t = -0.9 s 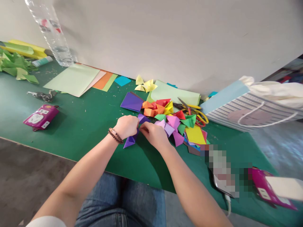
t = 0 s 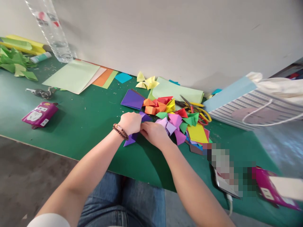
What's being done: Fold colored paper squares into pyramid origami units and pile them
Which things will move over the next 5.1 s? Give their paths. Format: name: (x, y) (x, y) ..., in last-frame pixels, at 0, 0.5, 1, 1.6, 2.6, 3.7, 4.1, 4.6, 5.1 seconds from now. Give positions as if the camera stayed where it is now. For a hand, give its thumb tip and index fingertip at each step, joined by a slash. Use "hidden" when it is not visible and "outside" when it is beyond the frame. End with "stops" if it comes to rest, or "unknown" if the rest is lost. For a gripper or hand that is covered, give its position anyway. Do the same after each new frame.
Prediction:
purple origami paper: (132, 137) (130, 139) (130, 139) (130, 139) (133, 130) (134, 133) (133, 134) stops
left hand: (136, 126)/(137, 125) (136, 129)/(137, 127) (135, 127)/(137, 127) (135, 131)/(136, 129) (131, 127)/(134, 124) (131, 131)/(134, 129) (130, 130)/(133, 130) (130, 131)/(133, 130) (134, 131)/(136, 129)
right hand: (141, 129)/(141, 131) (137, 137)/(137, 138) (134, 143)/(135, 144) (141, 134)/(141, 128) (134, 136)/(133, 134) (136, 139)/(135, 141) (132, 141)/(132, 145) (129, 142)/(130, 144) (141, 129)/(138, 127)

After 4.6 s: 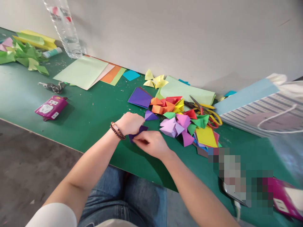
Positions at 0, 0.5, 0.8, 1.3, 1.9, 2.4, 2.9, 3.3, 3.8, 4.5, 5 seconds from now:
purple origami paper: (138, 132) (139, 133) (139, 131) (145, 118) (152, 114) (158, 117) (158, 117) (160, 114) (160, 114) (158, 108) (157, 111)
left hand: (137, 128)/(139, 128) (141, 128)/(142, 126) (144, 123)/(140, 113) (141, 122)/(142, 117) (153, 115)/(148, 116) (157, 115)/(146, 121) (155, 119)/(150, 121) (159, 112)/(151, 119) (157, 112)/(156, 118) (154, 106)/(155, 106) (156, 112)/(157, 110)
right hand: (136, 139)/(136, 141) (148, 127)/(145, 125) (149, 128)/(146, 126) (153, 121)/(150, 119) (161, 111)/(162, 105) (164, 110)/(160, 113) (161, 111)/(165, 119) (163, 111)/(161, 108) (167, 113)/(165, 112) (173, 110)/(164, 104) (162, 112)/(160, 111)

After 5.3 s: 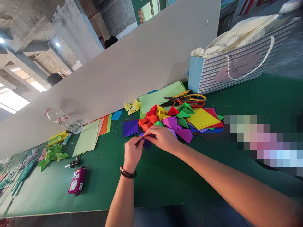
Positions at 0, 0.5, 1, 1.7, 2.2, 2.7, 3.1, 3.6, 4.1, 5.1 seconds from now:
left hand: (143, 140)/(146, 137) (142, 141)/(145, 138) (141, 143)/(143, 138) (141, 137)/(142, 136) (145, 140)/(145, 138) (143, 140)/(144, 139) (143, 140)/(145, 140) (144, 142)/(146, 141) (143, 137)/(143, 137) (139, 139)/(144, 144)

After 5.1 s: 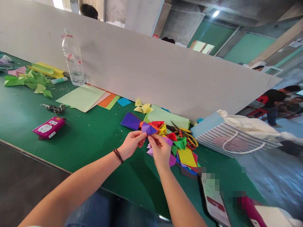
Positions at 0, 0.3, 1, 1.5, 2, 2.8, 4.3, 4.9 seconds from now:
purple origami paper: (149, 129) (151, 130) (148, 133) (147, 134) (147, 135) (146, 134) (146, 136) (149, 133)
left hand: (148, 134)/(145, 141) (151, 137)/(146, 144) (148, 137)/(145, 141) (149, 139)/(146, 142) (146, 135)/(145, 139) (149, 139)/(149, 137) (146, 134)/(147, 135) (149, 137)/(150, 132)

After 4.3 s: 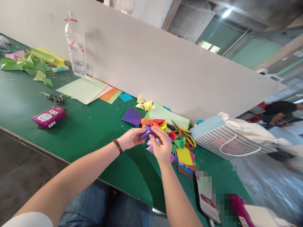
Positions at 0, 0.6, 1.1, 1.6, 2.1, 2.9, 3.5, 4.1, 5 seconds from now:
purple origami paper: (148, 132) (150, 129) (149, 131) (149, 133) (150, 132) (155, 132) (151, 132) (150, 134) (152, 133)
left hand: (148, 129)/(148, 131) (151, 133)/(151, 128) (148, 131)/(150, 132) (147, 134)/(149, 136) (151, 136)/(152, 130) (150, 135)/(150, 132) (149, 133)/(150, 129) (145, 134)/(145, 137) (151, 135)/(151, 126)
right hand: (151, 135)/(150, 129) (152, 134)/(152, 129) (151, 134)/(150, 128) (151, 135)/(150, 130) (156, 133)/(157, 128) (159, 133)/(160, 127) (155, 133)/(156, 128) (150, 135)/(149, 129) (156, 134)/(155, 127)

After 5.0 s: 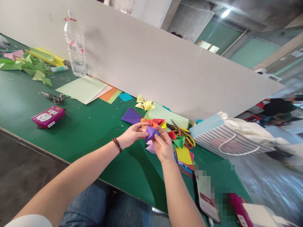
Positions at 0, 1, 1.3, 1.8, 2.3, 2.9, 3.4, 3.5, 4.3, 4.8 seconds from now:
purple origami paper: (151, 132) (152, 130) (150, 128) (142, 130) (144, 128) (143, 125) (142, 126) (143, 125) (151, 129) (152, 129)
left hand: (150, 135)/(150, 125) (146, 126)/(147, 123) (149, 130)/(151, 125) (145, 131)/(144, 126) (145, 127)/(144, 123) (144, 126)/(142, 125) (144, 125)/(143, 126) (145, 125)/(144, 125) (147, 131)/(145, 133) (146, 131)/(147, 133)
right hand: (155, 134)/(155, 127) (153, 135)/(156, 129) (152, 136)/(147, 134) (154, 135)/(152, 130) (146, 133)/(147, 124) (146, 132)/(148, 122) (144, 133)/(146, 123) (145, 132)/(147, 123) (151, 129)/(151, 123) (152, 129)/(154, 122)

